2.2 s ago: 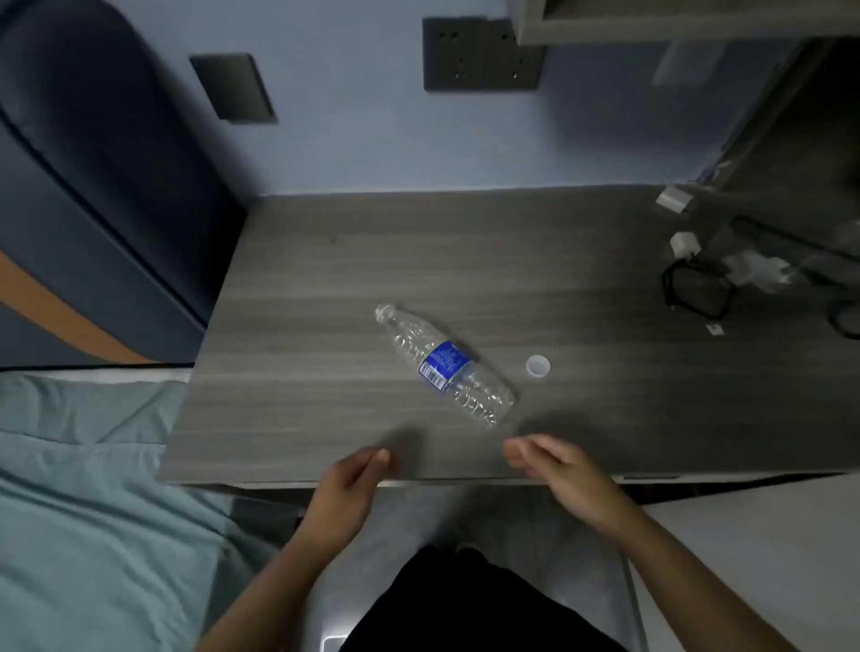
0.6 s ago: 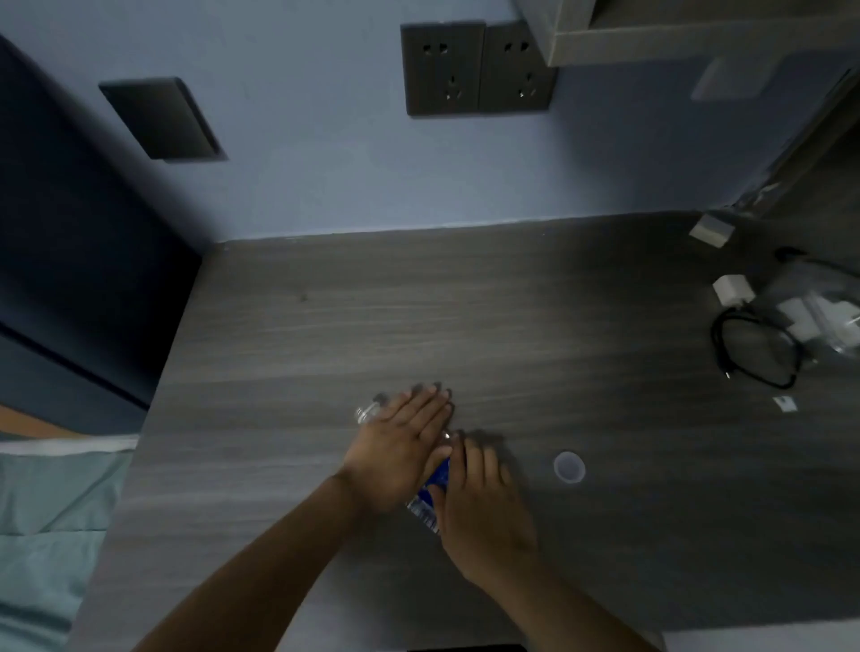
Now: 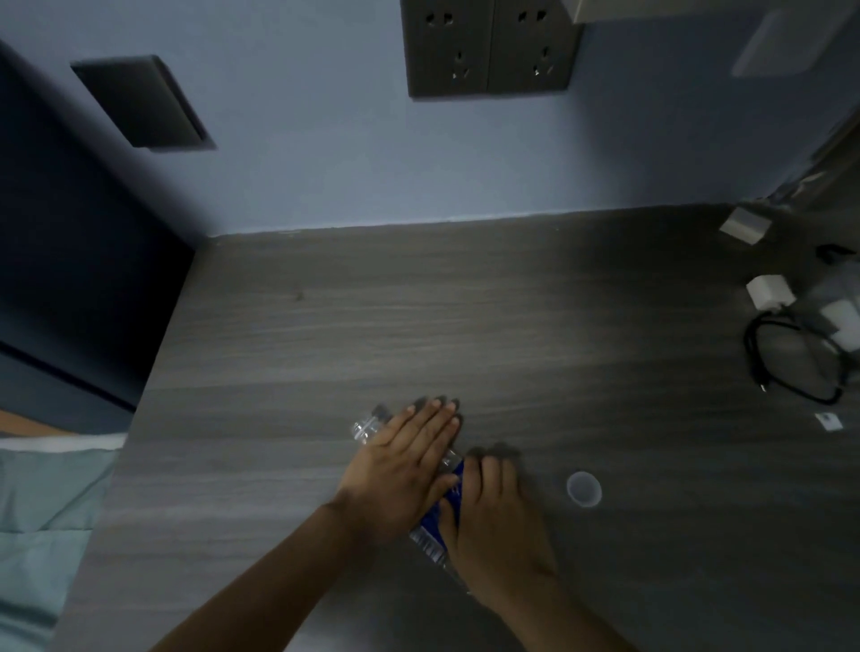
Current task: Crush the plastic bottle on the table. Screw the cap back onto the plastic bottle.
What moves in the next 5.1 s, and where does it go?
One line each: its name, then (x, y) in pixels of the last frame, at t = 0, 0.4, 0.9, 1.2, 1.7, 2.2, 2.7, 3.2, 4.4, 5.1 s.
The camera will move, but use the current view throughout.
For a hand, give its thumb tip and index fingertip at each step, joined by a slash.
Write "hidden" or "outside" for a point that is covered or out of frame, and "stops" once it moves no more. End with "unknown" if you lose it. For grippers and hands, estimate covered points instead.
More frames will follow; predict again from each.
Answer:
clear plastic bottle with blue label: (441, 504) (443, 508) (453, 513) (460, 520) (474, 535) (458, 538) (444, 574) (426, 608) (385, 623) (375, 634)
white bottle cap: (583, 489) (583, 489) (583, 489) (583, 489) (583, 489) (574, 484) (565, 479) (530, 461) (530, 508) (528, 536)
left hand: (460, 476)/(459, 413) (451, 471)/(445, 428) (457, 473)/(454, 442) (450, 467)/(429, 421) (446, 463)/(449, 458) (443, 454)/(447, 454) (461, 490)/(467, 479) (479, 528)/(489, 505) (455, 553)/(470, 524) (448, 566)/(466, 534)
right hand: (438, 526)/(468, 492) (438, 489)/(465, 464) (441, 487)/(473, 472) (451, 487)/(481, 480) (466, 499)/(491, 502) (535, 488)/(547, 460) (563, 495)/(564, 475) (532, 493)/(515, 439) (533, 537)/(506, 477) (508, 509)/(511, 531)

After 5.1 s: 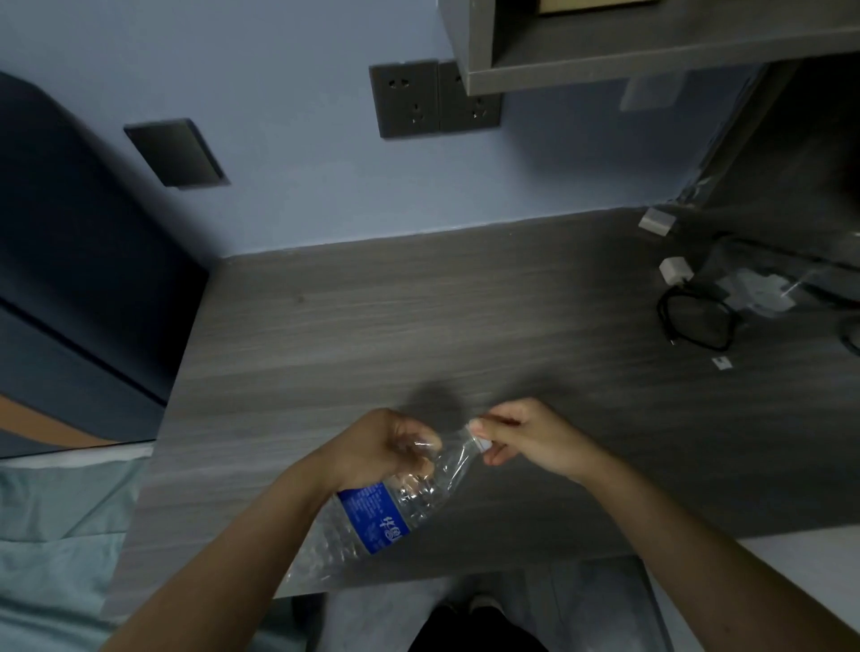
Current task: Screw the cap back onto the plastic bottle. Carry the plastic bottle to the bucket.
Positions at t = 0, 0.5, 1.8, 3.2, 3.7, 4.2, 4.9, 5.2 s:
clear plastic bottle with blue label: (374, 518) (375, 524) (382, 520) outside outside outside outside hidden
white bottle cap: (481, 440) (472, 429) (479, 432) (436, 630) outside outside hidden hidden
left hand: (426, 470)/(439, 451) (424, 470)/(436, 449) (433, 467)/(437, 438) outside/(380, 641) outside outside unknown
right hand: (467, 425)/(468, 436) (466, 430)/(454, 414) (468, 421)/(463, 428) outside outside unknown

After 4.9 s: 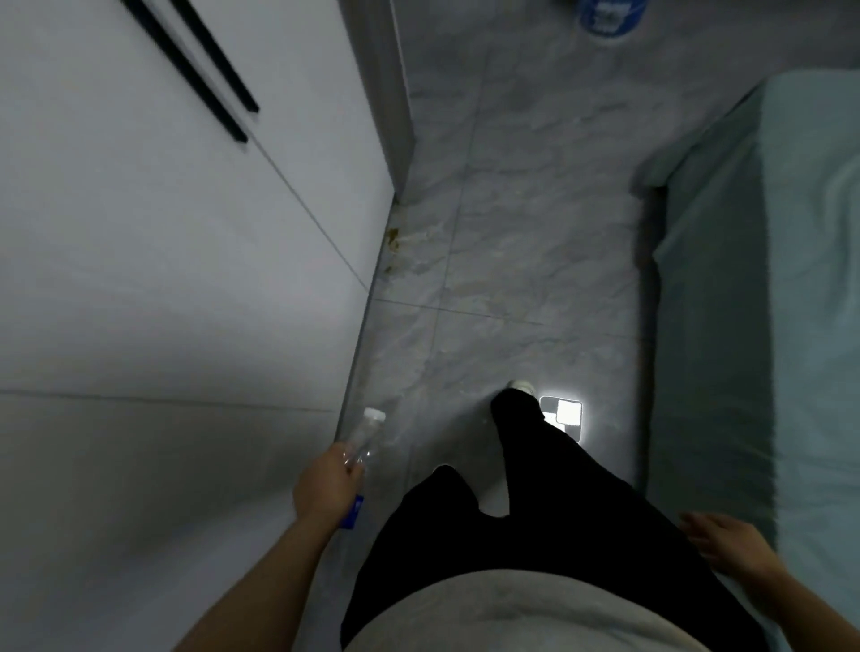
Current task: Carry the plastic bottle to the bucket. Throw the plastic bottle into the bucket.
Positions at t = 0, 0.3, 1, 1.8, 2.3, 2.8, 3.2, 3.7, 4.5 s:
clear plastic bottle with blue label: (349, 508) (409, 400) (477, 157) outside outside outside outside outside outside
white bottle cap: (375, 415) (455, 297) (540, 34) outside outside outside outside outside outside
left hand: (358, 460)/(352, 467) (415, 360)/(406, 374) (485, 141)/(476, 155) (558, 0)/(551, 6) outside outside outside outside outside
right hand: (694, 522)/(683, 530) (730, 404)/(715, 417) (747, 226)/(732, 244) outside/(788, 3) outside outside outside outside outside

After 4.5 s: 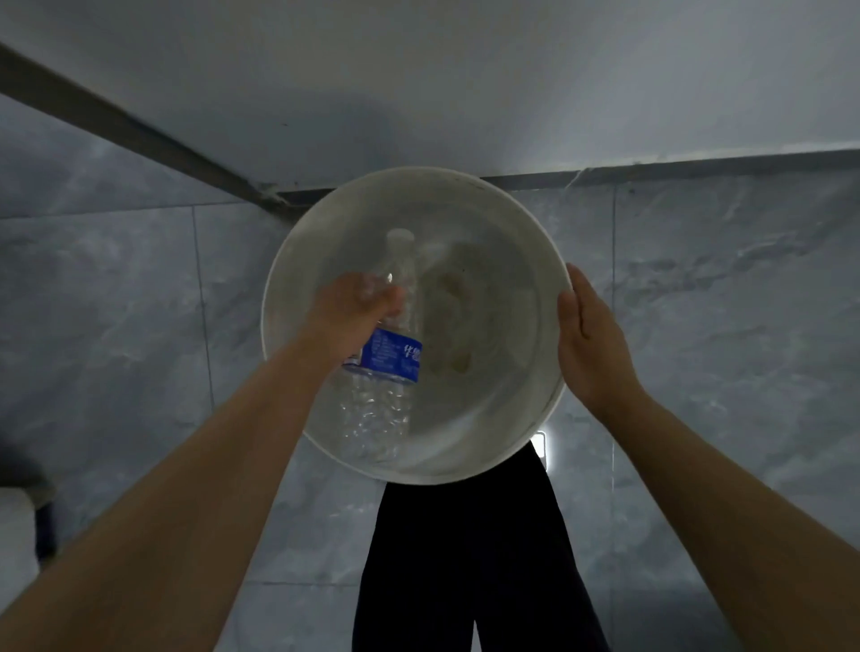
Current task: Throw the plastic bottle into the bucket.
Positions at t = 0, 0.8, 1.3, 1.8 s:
clear plastic bottle with blue label: (384, 354) (425, 325) (432, 322) (428, 316)
white bottle cap: (400, 239) (459, 263) (461, 266) (470, 248)
left hand: (401, 289)/(402, 300) (434, 293)/(426, 283) (425, 289)/(419, 277) (404, 333)/(404, 336)
right hand: (562, 284)/(554, 260) (572, 298)/(566, 263) (578, 306)/(564, 261) (568, 290)/(561, 262)

